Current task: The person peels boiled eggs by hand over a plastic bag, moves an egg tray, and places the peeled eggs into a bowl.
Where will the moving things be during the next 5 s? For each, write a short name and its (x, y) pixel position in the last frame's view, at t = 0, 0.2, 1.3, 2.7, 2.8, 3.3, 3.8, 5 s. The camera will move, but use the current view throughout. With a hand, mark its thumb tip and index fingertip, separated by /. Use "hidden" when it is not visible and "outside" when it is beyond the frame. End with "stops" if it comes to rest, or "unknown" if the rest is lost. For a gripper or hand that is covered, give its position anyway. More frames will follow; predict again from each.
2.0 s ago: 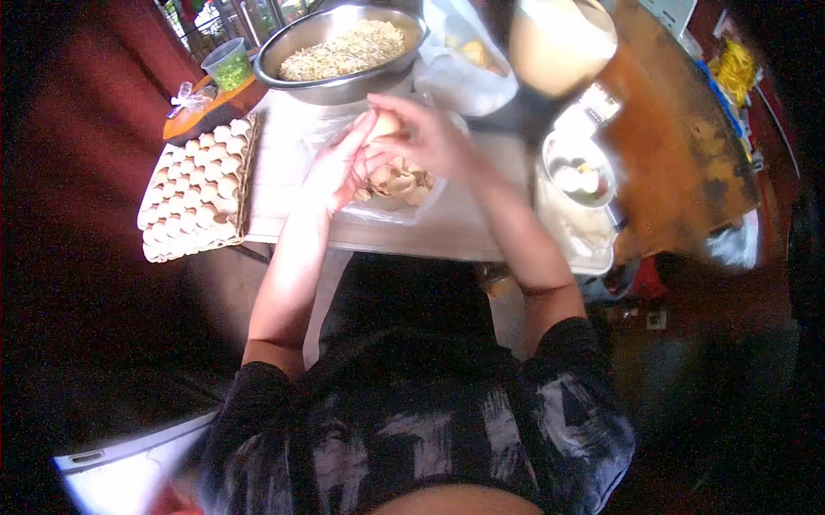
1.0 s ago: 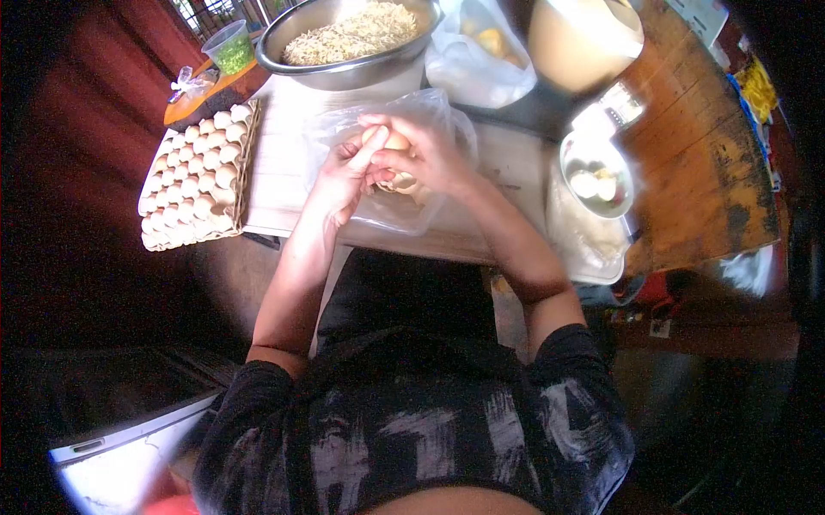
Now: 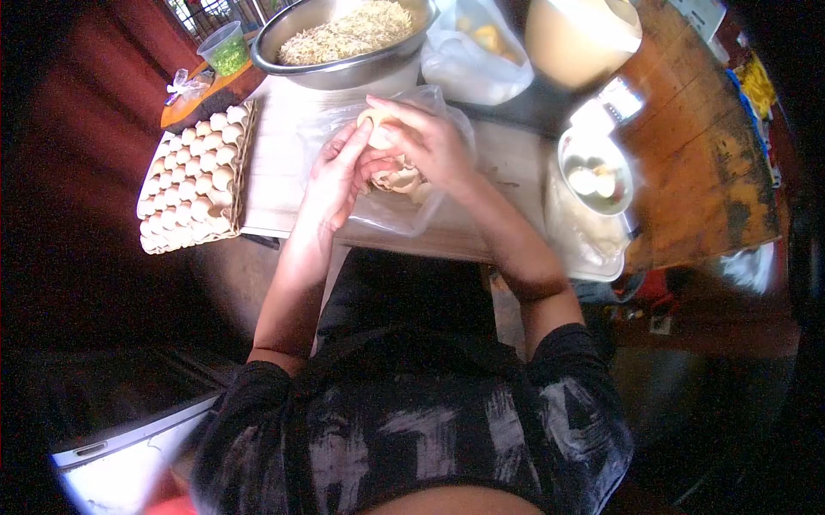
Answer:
left hand: (364, 118)/(383, 117) (366, 125)/(377, 118) (382, 145)/(381, 130) (395, 152)/(392, 129) (395, 151)/(390, 126) (382, 147)/(379, 125) (373, 145)/(378, 128) (399, 134)/(377, 114)
right hand: (386, 129)/(375, 96) (387, 129)/(373, 106) (388, 131)/(375, 112) (388, 126)/(380, 113) (387, 130)/(378, 115) (409, 105)/(405, 106) (400, 113)/(391, 115) (395, 114)/(390, 119)

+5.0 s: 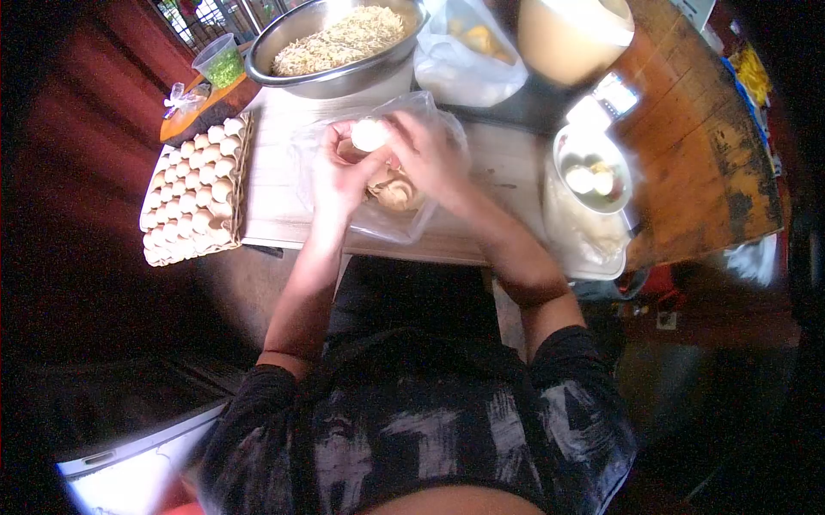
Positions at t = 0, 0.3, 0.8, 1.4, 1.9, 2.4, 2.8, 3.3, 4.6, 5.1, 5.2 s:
left hand: (390, 142)/(369, 122) (387, 141)/(373, 122) (380, 141)/(379, 128) (366, 132)/(379, 127) (343, 133)/(361, 126) (383, 143)/(375, 128) (372, 140)/(372, 131) (381, 148)/(370, 124) (355, 132)/(367, 135) stops
right hand: (386, 122)/(382, 127) (393, 122)/(387, 110) (394, 125)/(387, 115) (415, 102)/(399, 109) (424, 92)/(404, 105) (385, 122)/(378, 120) (390, 117)/(381, 118) (396, 115)/(391, 115) (381, 130)/(377, 118) (389, 135)/(383, 120) (389, 129)/(383, 120)

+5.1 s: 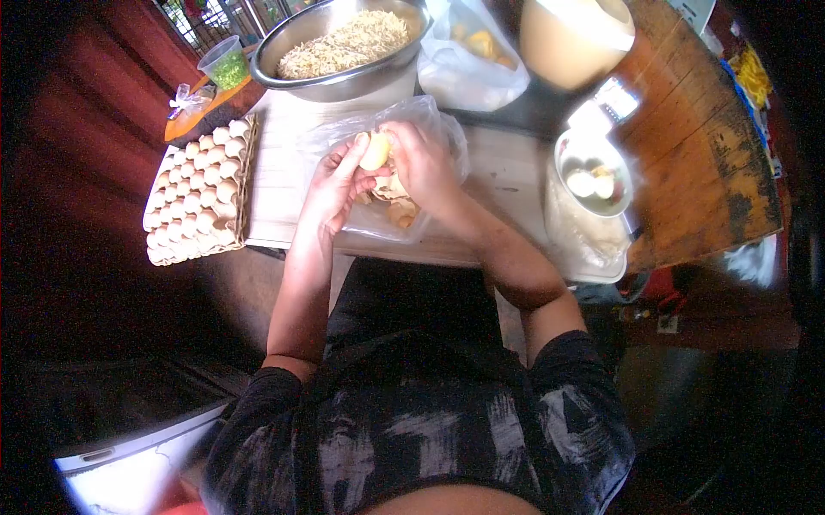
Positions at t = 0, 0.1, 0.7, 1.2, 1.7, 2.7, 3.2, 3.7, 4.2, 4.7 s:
boiled egg with yellowish inside: (374, 151) (373, 150) (335, 79) (417, 49) (465, 37) stops
left hand: (361, 134)/(376, 138) (357, 131)/(376, 138) (322, 57)/(338, 56) (477, 38)/(470, 16) (448, 2)/outside (369, 144)/(383, 95) (350, 197)/(361, 150) (329, 221)/(337, 181) (326, 273)/(346, 225) (361, 267)/(379, 227)
right hand: (394, 138)/(388, 124) (394, 133)/(388, 123) (393, 133)/(390, 119) (479, 89)/(488, 80) (498, 76)/(502, 67) (502, 200)/(527, 186) (500, 222)/(508, 219) (483, 230)/(483, 211) (461, 320)/(458, 305) (626, 230)/(643, 210)

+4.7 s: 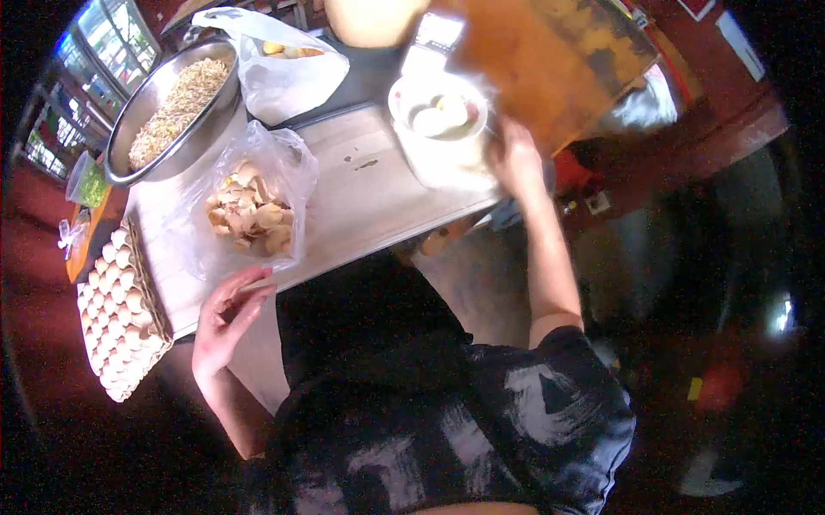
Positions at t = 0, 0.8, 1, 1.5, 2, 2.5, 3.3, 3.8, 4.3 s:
small gray and black vape-like device: (509, 134) (528, 142) (511, 234) (417, 312) (412, 322) (425, 311) (444, 281) (561, 122) hidden
right hand: (497, 141)/(505, 114) (522, 160)/(532, 142) (549, 239)/(510, 203) (504, 405)/(446, 354) (479, 443)/(441, 401) (507, 432)/(459, 389) (521, 377)/(458, 341) (550, 149)/(579, 120) (484, 136)/(488, 123)

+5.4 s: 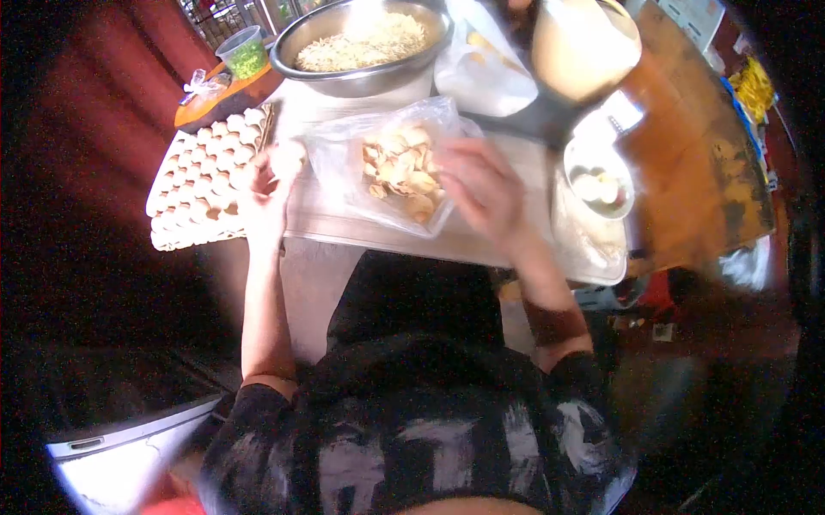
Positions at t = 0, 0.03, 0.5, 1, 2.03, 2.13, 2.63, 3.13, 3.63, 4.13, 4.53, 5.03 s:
pale brown boiled egg: (289, 157) (294, 147) (386, 140) (427, 202) (516, 186) stops
small gray and black vape-like device: hidden hidden (508, 345) (508, 345) (508, 345) (508, 345) (508, 345) (508, 345) (531, 367) (499, 420) (545, 409) (569, 262)
left hand: (292, 166)/(277, 146) (297, 161)/(284, 140) (365, 136)/(369, 128) (457, 220)/(468, 194) (555, 258)/(573, 238) (559, 278)/(579, 261) (603, 293)/(620, 281) (663, 250)/(678, 223) (670, 250)/(694, 226) (676, 262)/(716, 243) (685, 297)/(674, 269) (561, 270)/(595, 230)
right hand: (448, 178)/(442, 152) (435, 172)/(428, 141) (387, 154)/(380, 111) (550, 378)/(550, 381) (527, 379)/(530, 381) (524, 381)/(527, 383) (515, 361)/(516, 365) (510, 353)/(512, 354) (535, 365)/(543, 367) (500, 410)/(506, 413) (550, 406)/(560, 400) (578, 301)/(586, 285)

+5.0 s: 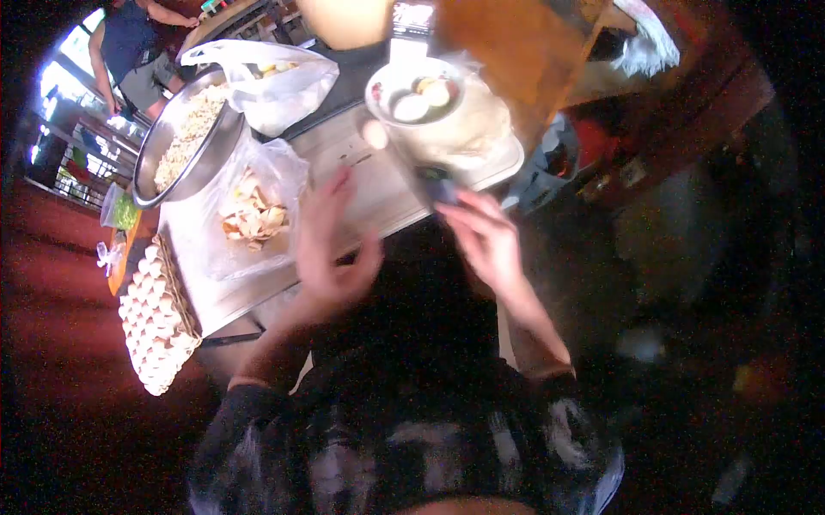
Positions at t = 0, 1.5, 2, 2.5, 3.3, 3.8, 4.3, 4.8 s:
pale brown boiled egg: (375, 134) (388, 152) (231, 182) (226, 187) (231, 206) stops
small gray and black vape-like device: (438, 187) (346, 175) stops
left hand: (371, 220)/(354, 171) (185, 286)/(165, 276) (188, 217)/(207, 200) (198, 202)/(213, 194) (198, 214)/(210, 202) (197, 215)/(212, 202) (199, 213)/(218, 203) (208, 212)/(218, 203)
right hand: (453, 220)/(446, 202) (345, 179)/(343, 140) (207, 219)/(184, 189) (211, 200)/(191, 181) (217, 216)/(198, 194) (221, 200)/(206, 195) (225, 203)/(211, 198) (226, 193)/(219, 187)

